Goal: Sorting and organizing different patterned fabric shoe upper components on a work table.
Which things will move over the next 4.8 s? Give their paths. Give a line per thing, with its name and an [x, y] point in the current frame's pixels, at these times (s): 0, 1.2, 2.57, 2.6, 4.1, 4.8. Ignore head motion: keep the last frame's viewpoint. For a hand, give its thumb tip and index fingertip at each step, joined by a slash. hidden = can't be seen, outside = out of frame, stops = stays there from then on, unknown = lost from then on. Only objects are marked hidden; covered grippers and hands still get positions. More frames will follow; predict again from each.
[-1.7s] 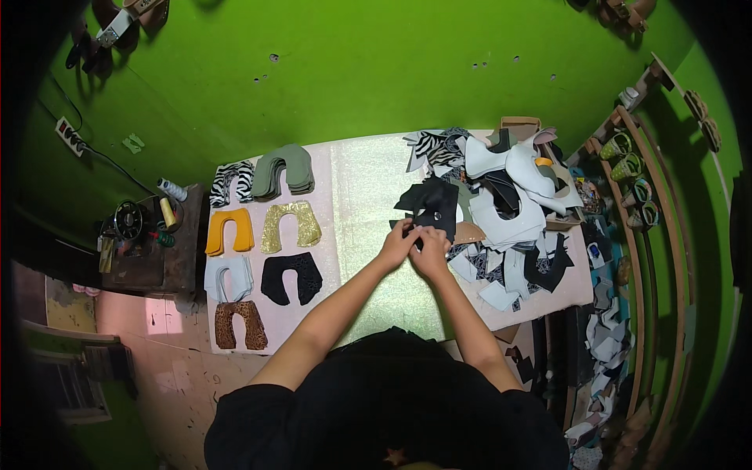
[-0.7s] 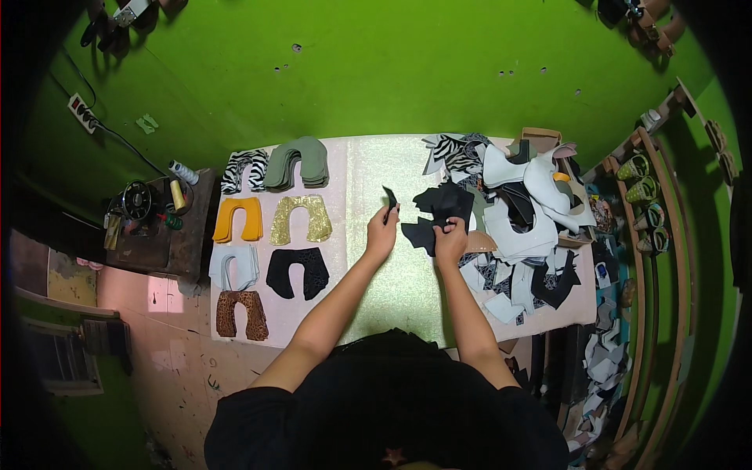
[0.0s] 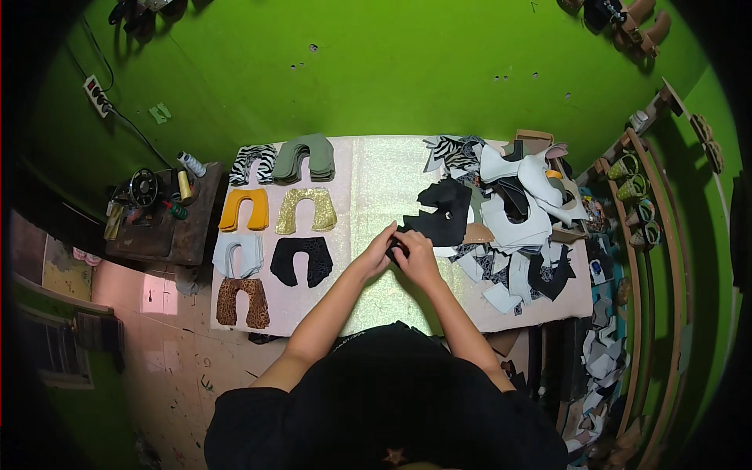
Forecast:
black patterned shoe upper: [395, 246] [337, 272] [311, 246] [311, 246] [318, 252] [310, 248]
left hand: [393, 222]/[405, 233] [326, 262]/[339, 279] [299, 266]/[276, 251] [301, 266]/[277, 250] [305, 217]/[287, 203] [305, 265]/[281, 241]
right hand: [396, 249]/[397, 232] [341, 273]/[338, 273] [318, 255]/[344, 246] [316, 255]/[343, 246] [324, 212]/[341, 203] [318, 263]/[341, 233]

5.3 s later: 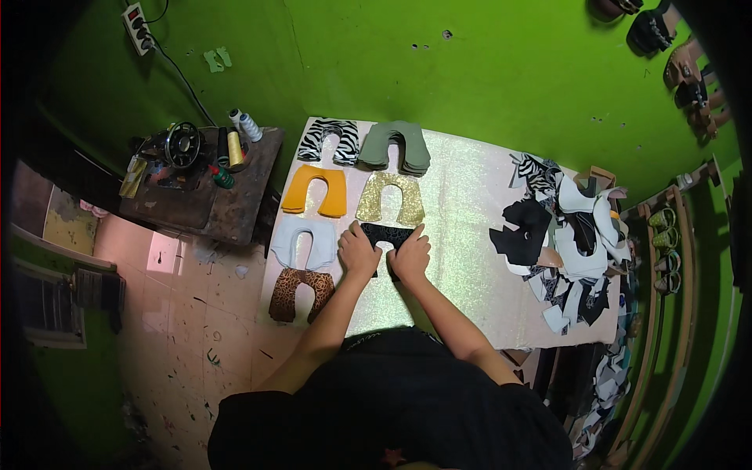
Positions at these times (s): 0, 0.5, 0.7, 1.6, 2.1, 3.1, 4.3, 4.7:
left hand: [375, 249]/[354, 222] [420, 267]/[410, 236] [447, 272]/[444, 242] [500, 250]/[500, 241] [505, 243]/[501, 243] [508, 249]/[509, 243] [514, 232]/[510, 239] [521, 239]/[515, 251]
right hand: [395, 251]/[426, 226] [455, 265]/[480, 250] [483, 271]/[505, 259] [518, 257]/[528, 257] [524, 259]/[529, 255] [519, 249]/[518, 250] [515, 256]/[512, 251] [535, 241]/[538, 229]

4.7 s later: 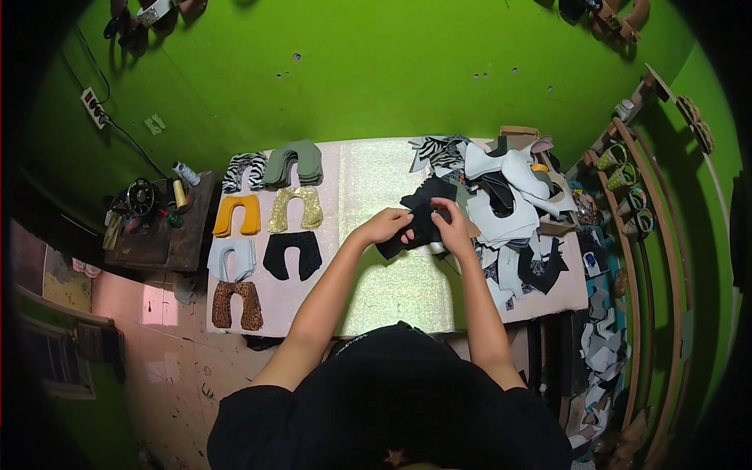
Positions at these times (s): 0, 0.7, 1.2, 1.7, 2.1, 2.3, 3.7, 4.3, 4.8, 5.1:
black patterned shoe upper: [412, 228] [362, 251] [330, 261] [323, 260] [313, 254] [305, 250] [297, 242] stops
left hand: [412, 216]/[412, 229] [357, 246]/[359, 241] [325, 266]/[326, 253] [326, 270]/[327, 277] [311, 270]/[320, 271] [282, 259]/[305, 257] [287, 262]/[288, 251] [342, 256]/[342, 244] [413, 241]/[412, 230] [419, 231]/[417, 224]
right hand: [433, 215]/[434, 202] [377, 238]/[376, 226] [344, 259]/[343, 252] [335, 265]/[332, 253] [326, 252]/[328, 248] [327, 243]/[328, 241] [312, 264]/[316, 247] [389, 252]/[399, 239] [433, 237]/[445, 221] [425, 233]/[429, 229]

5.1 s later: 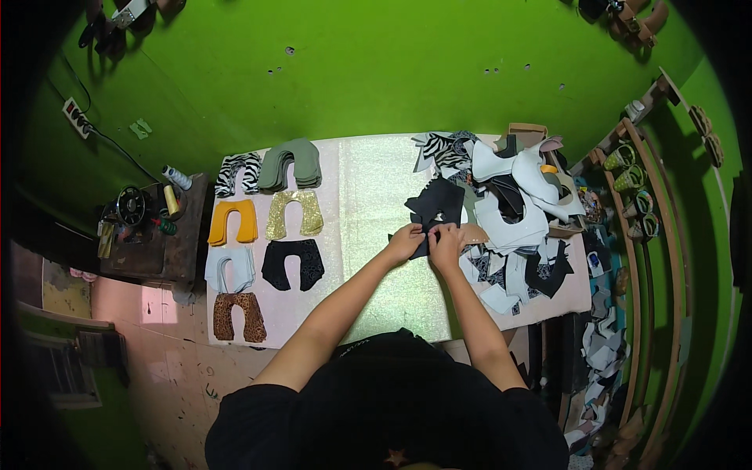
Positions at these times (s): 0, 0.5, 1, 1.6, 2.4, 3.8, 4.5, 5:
black patterned shoe upper: [423, 237] [410, 230] [390, 248] [322, 249] [294, 248] stops
left hand: [424, 234]/[421, 226] [409, 225]/[414, 229] [391, 255]/[396, 251] [310, 270]/[313, 267] [279, 267]/[274, 259] [403, 264]/[400, 245] [436, 240]/[433, 228] [444, 224]/[437, 218]
right hand: [431, 236]/[434, 232] [420, 237]/[418, 234] [402, 240]/[405, 235] [347, 239]/[350, 239] [326, 251]/[329, 245] [449, 241]/[465, 227] [444, 243]/[455, 229] [441, 245]/[449, 227]

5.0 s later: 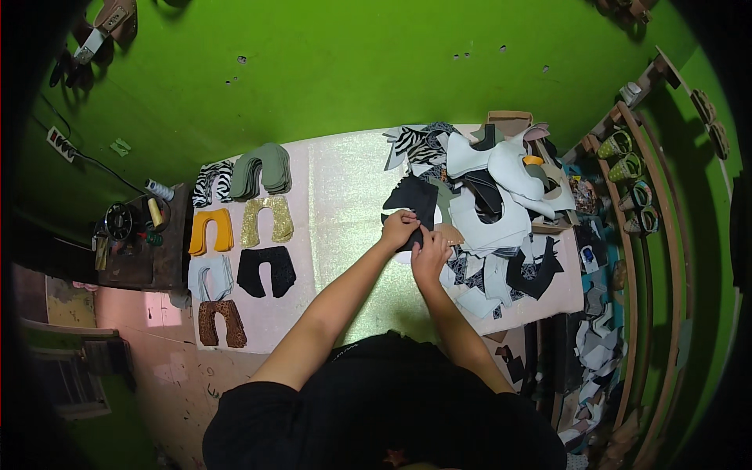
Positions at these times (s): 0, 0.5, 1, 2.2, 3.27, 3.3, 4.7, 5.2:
black patterned shoe upper: [415, 227] [411, 224] [386, 228] [266, 267] [268, 255] stops
left hand: [419, 223]/[413, 216] [412, 222]/[408, 213] [380, 222]/[388, 219] [258, 280]/[264, 273] [256, 265]/[252, 253] [256, 265]/[252, 252] [275, 275]/[254, 251] [320, 260]/[316, 239]
right hand: [416, 246]/[424, 227] [411, 240]/[422, 222] [395, 243]/[411, 220] [292, 257]/[298, 255] [296, 257]/[303, 245] [297, 257]/[303, 245] [284, 268]/[302, 240] [380, 252]/[398, 235]

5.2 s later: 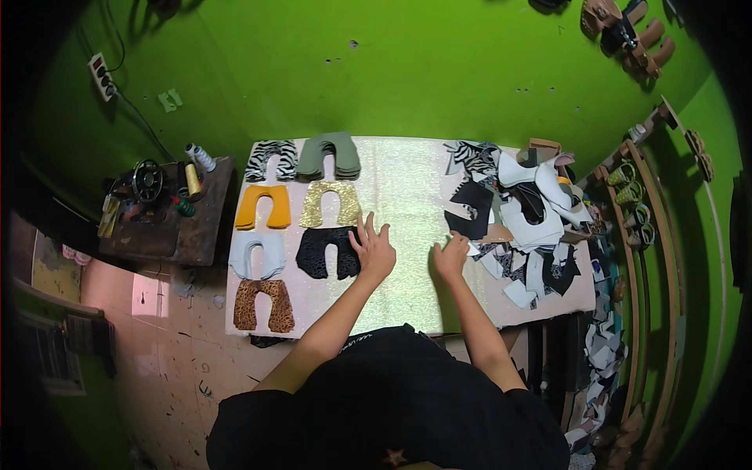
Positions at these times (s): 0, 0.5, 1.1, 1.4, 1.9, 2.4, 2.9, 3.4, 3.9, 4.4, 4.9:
black patterned shoe upper: [479, 213] [479, 213] [467, 218] [463, 225] [452, 237] [428, 241] [397, 249] [340, 242] [332, 239] stops
black fabric shoe upper: hidden hidden [475, 213] [470, 223] [463, 228] [469, 226] stops
left hand: [385, 246]/[383, 226] [442, 254]/[444, 237] [458, 223]/[453, 217] [455, 225]/[451, 223] [455, 230]/[459, 232] [429, 223]/[434, 231] [395, 257]/[401, 257] [323, 250]/[325, 243] [318, 248]/[298, 235] [324, 253]/[302, 225] [325, 257]/[314, 229]
right hand: [437, 246]/[454, 232] [469, 238]/[483, 230] [466, 233]/[465, 227] [464, 240]/[462, 237] [463, 231]/[461, 237] [483, 226]/[491, 219] [409, 241]/[408, 240] [366, 235]/[369, 234] [356, 242]/[368, 232] [348, 253]/[365, 244] [344, 251]/[359, 224]

